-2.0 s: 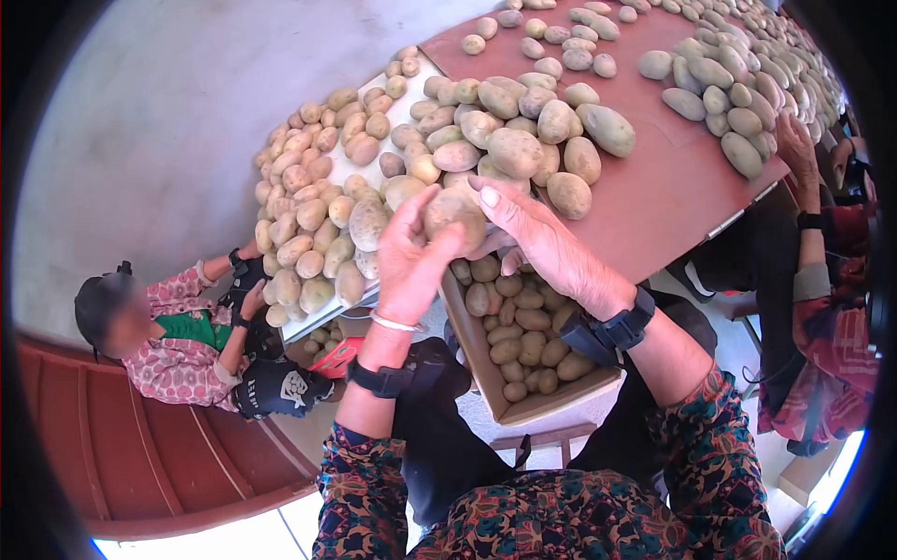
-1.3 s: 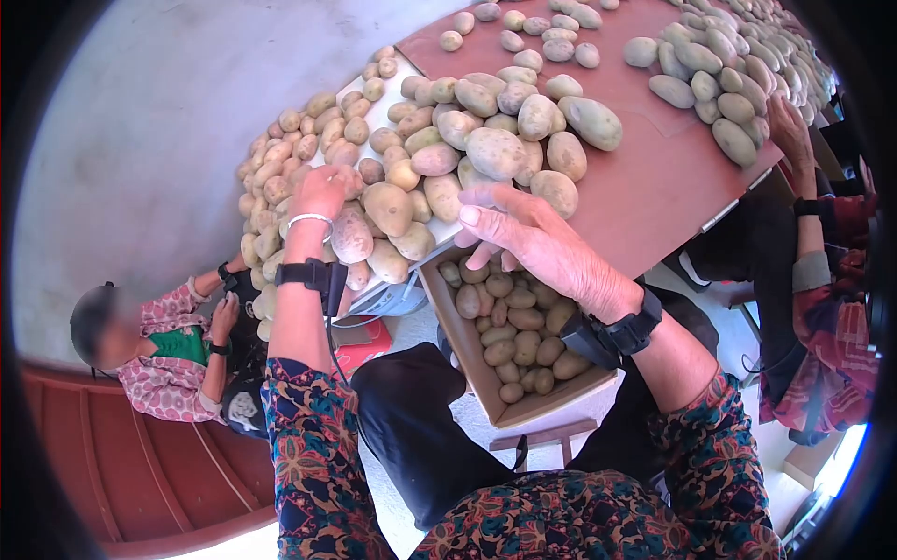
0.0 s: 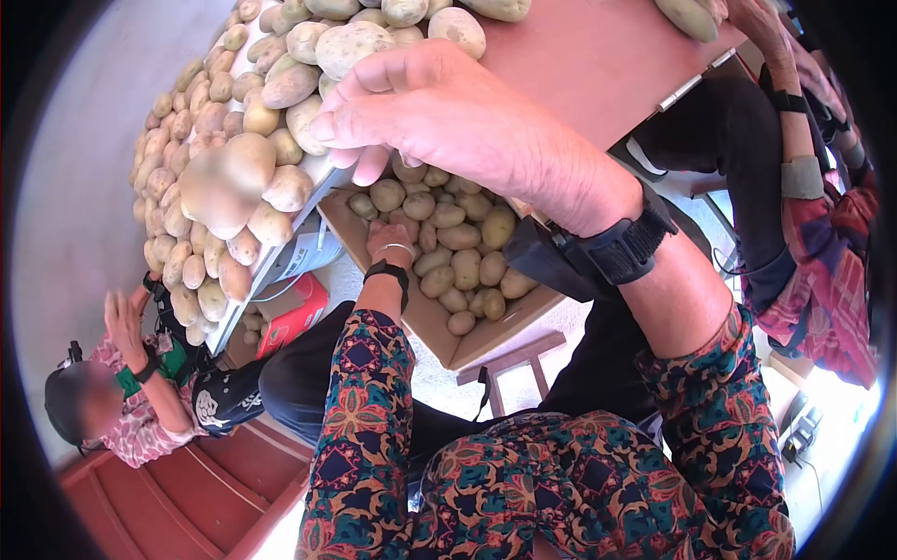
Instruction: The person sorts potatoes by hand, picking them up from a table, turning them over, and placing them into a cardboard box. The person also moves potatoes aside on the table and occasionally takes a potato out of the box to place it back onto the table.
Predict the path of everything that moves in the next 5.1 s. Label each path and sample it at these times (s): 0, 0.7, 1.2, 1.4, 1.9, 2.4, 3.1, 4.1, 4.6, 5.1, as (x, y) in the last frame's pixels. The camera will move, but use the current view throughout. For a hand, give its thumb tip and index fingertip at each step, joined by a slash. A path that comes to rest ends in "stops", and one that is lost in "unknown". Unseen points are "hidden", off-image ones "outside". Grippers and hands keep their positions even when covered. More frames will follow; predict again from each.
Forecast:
mottled tan potato: hidden hidden hidden hidden hidden (449, 262) (195, 121) hidden hidden hidden
left hand: (401, 243)/(397, 235) (442, 220)/(421, 185) (451, 231)/(429, 190) (441, 244)/(431, 203) (438, 273)/(432, 254) (456, 273)/(446, 242) (212, 117)/(187, 111) (422, 229)/(418, 213) (450, 206)/(422, 215) (448, 245)/(430, 242)
right hand: (318, 133)/(338, 145) (320, 133)/(338, 143) (333, 117)/(351, 130) (339, 118)/(360, 135) (310, 134)/(347, 146) (314, 95)/(339, 114) (315, 90)/(332, 102) (355, 12)/(372, 60) (435, 70)/(458, 129) (433, 110)/(441, 154)

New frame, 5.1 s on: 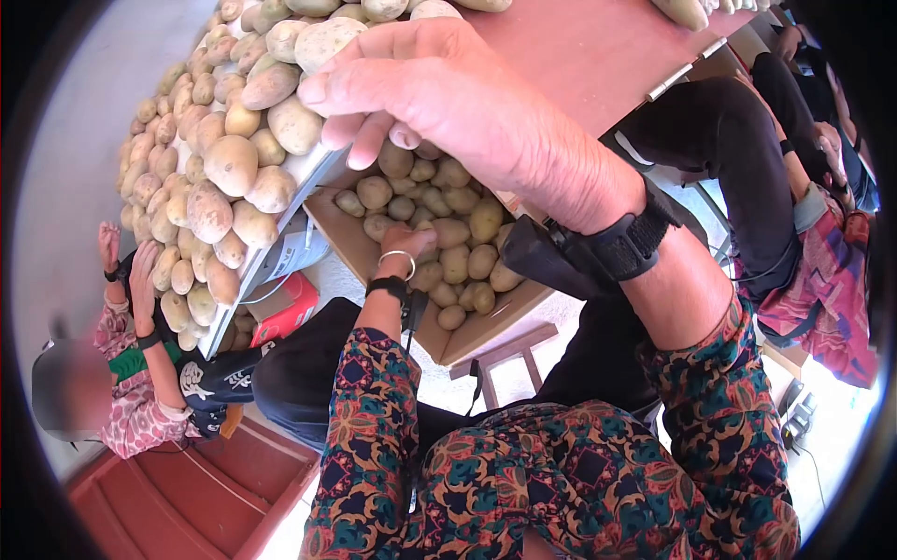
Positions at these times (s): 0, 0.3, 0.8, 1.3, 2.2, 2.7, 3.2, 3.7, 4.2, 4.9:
pale yellow potato: hidden (397, 240) (315, 205) (275, 182) (313, 150) (302, 142) (293, 135) (283, 128) stops
pale oblong potato: hidden (424, 238) (339, 144) (320, 80) (316, 95) stops
left hand: (433, 237)/(416, 235) (402, 247)/(401, 235) (257, 265)/(251, 211) (188, 215)/(209, 184) (212, 195)/(231, 162) (177, 209)/(203, 155) (165, 212)/(196, 160) (180, 212)/(197, 166) (180, 206)/(195, 167) (142, 254)/(158, 216)
right hand: (321, 94)/(346, 133) (313, 100)/(328, 121) (265, 147)/(285, 136) (227, 82)/(235, 107) (246, 236)/(252, 164) (163, 149)/(209, 124) (175, 112)/(187, 99) (374, 276)/(378, 267) (423, 252)/(428, 245) (474, 225)/(482, 221)

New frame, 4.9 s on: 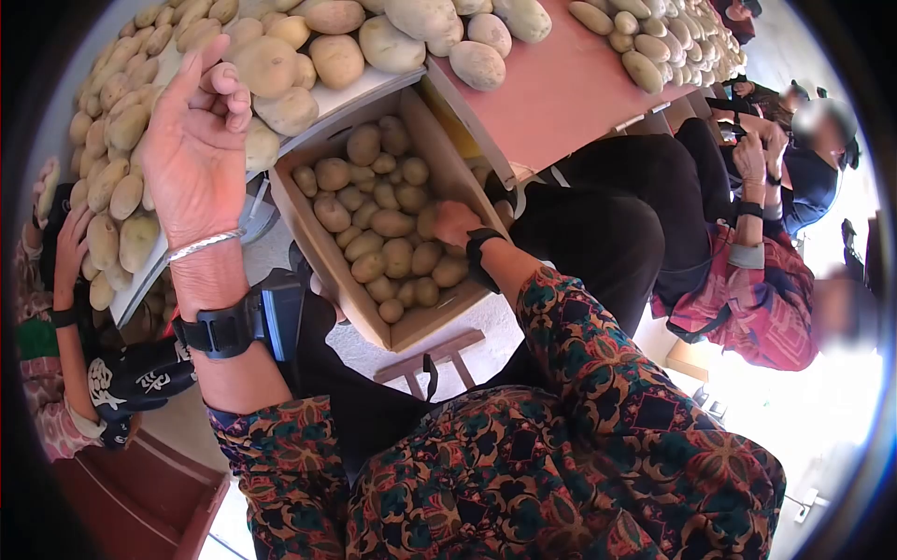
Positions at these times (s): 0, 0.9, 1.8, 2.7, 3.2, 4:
large tan oval potato: hidden hidden hidden (499, 283) (477, 363) (478, 345)
large dusty oblong potato: hidden hidden hidden (528, 305) (540, 367) (571, 326)
left hand: (182, 71)/(229, 43) (148, 90)/(195, 57) (166, 67)/(207, 48) (533, 327)/(499, 261) (502, 373)/(472, 333) (450, 356)/(468, 299)
right hand: (437, 221)/(440, 221) (353, 146)/(368, 122) (380, 202)/(383, 175) (508, 286)/(471, 266) (558, 370)/(513, 346) (603, 350)/(570, 285)

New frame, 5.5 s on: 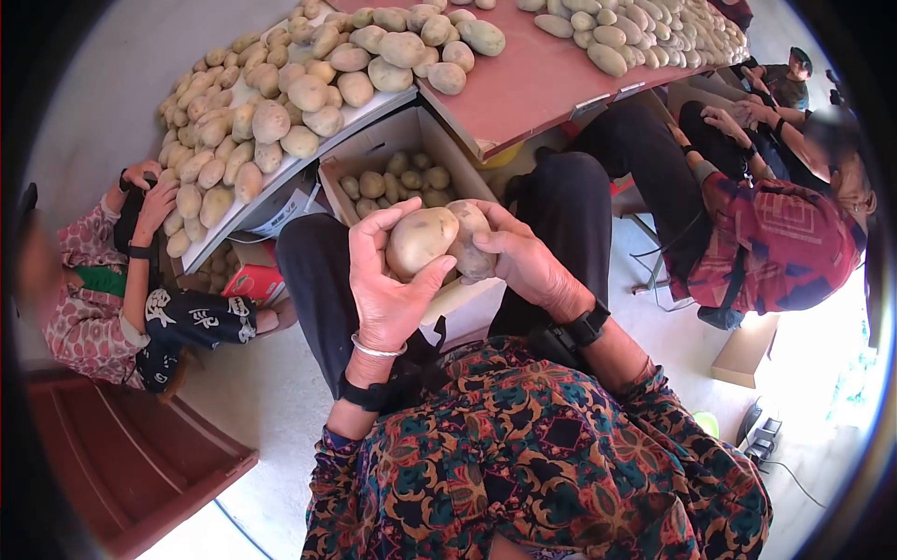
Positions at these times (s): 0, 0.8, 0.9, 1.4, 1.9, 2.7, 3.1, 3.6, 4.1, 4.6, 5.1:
large tan oval potato: (421, 242) (402, 226) (398, 235) (371, 211) (354, 173) (334, 164) (338, 162) (345, 139) (360, 49) (351, 42) (347, 47)
large dusty oblong potato: (471, 239) (460, 247) (460, 249) (472, 219) (416, 107) (349, 81) (347, 79) (351, 87) stops
left hand: (449, 258)/(400, 209) (415, 231)/(389, 206) (384, 225)/(383, 213) (345, 196)/(368, 187) (330, 160)/(347, 155) (311, 153)/(326, 150) (314, 151)/(327, 147) (311, 138)/(335, 126) (306, 133)/(340, 126) (309, 126)/(331, 119) (290, 140)/(314, 130)
right hand: (480, 234)/(458, 210) (479, 225)/(448, 219) (478, 222)/(444, 222) (489, 186)/(454, 189) (398, 90)/(397, 75) (338, 102)/(343, 65) (340, 103)/(346, 67) (340, 164)/(357, 117) (362, 71)/(367, 28) (368, 64)/(364, 16) (379, 144)/(377, 128)

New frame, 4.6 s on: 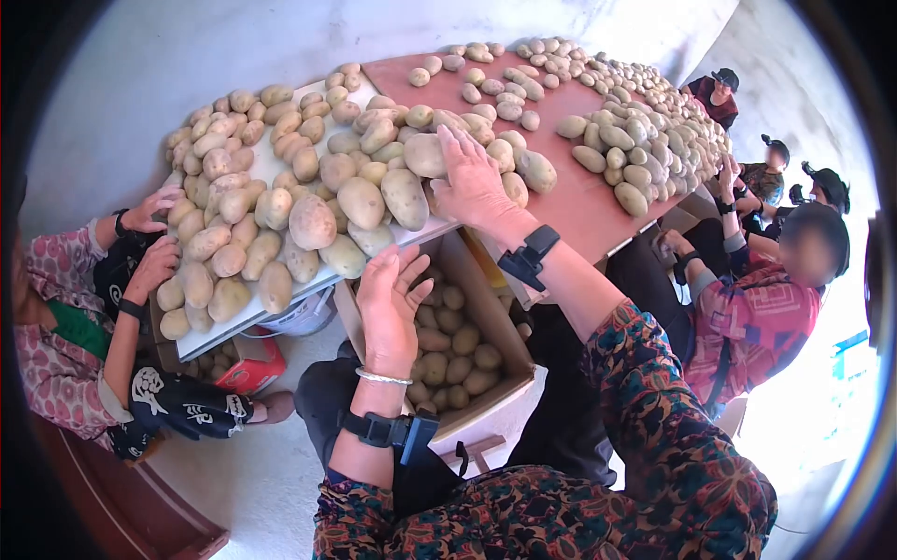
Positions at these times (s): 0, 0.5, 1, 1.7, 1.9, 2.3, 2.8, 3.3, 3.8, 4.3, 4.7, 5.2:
large pale oval potato: hidden hidden hidden hidden hidden hidden hidden (458, 368) (450, 371) (465, 379) (462, 381) (442, 335)
left hand: (387, 257)/(399, 246) (356, 264)/(377, 253) (332, 258)/(360, 247) (336, 262)/(355, 252) (332, 263)/(355, 251) (354, 258)/(367, 250) (357, 257)/(369, 248) (353, 260)/(366, 251) (356, 261)/(368, 251) (359, 259)/(369, 246) (372, 259)/(381, 247) (422, 289)/(393, 280)
right hand: (440, 184)/(446, 126) (455, 289)/(452, 269) (479, 361)/(476, 357) (476, 368)/(475, 360) (475, 365)/(476, 361) (458, 365)/(462, 358) (459, 375)/(458, 370) (443, 377)/(450, 369) (432, 379)/(441, 374) (440, 380)/(441, 376) (441, 387)/(437, 381) (430, 305)/(429, 268)

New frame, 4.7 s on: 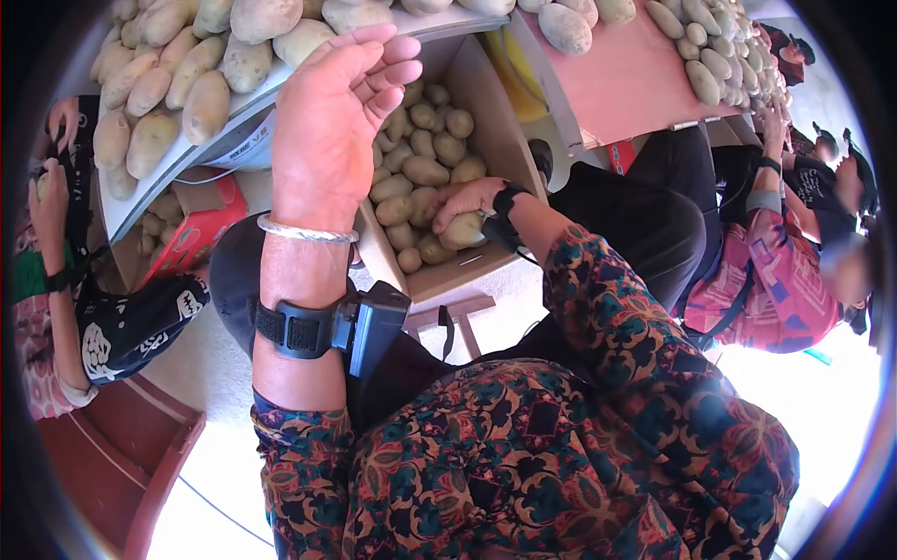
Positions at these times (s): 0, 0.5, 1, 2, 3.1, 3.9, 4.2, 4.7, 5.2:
large dusty round potato: hidden (453, 103) outside outside stops
large pale oval potato: (462, 230) (475, 185) (482, 158) (436, 59) hidden hidden hidden hidden hidden
brown oblong potato: hidden hidden hidden hidden hidden hidden (432, 187) (482, 196) (475, 187)
left hand: (369, 48)/(386, 33) (458, 106)/(398, 88) (470, 94)/(469, 100) (330, 47)/(406, 43) (255, 100)/(273, 78) (302, 71)/(319, 54) (362, 64)/(384, 48) (390, 63)/(404, 52) (374, 60)/(392, 51)
right hand: (437, 235)/(430, 224) (469, 136)/(466, 74) outside (443, 117)/(447, 3) (437, 163)/(443, 154) (423, 169)/(428, 162) (426, 175)/(423, 181) (507, 174)/(455, 176) (472, 183)/(468, 181)

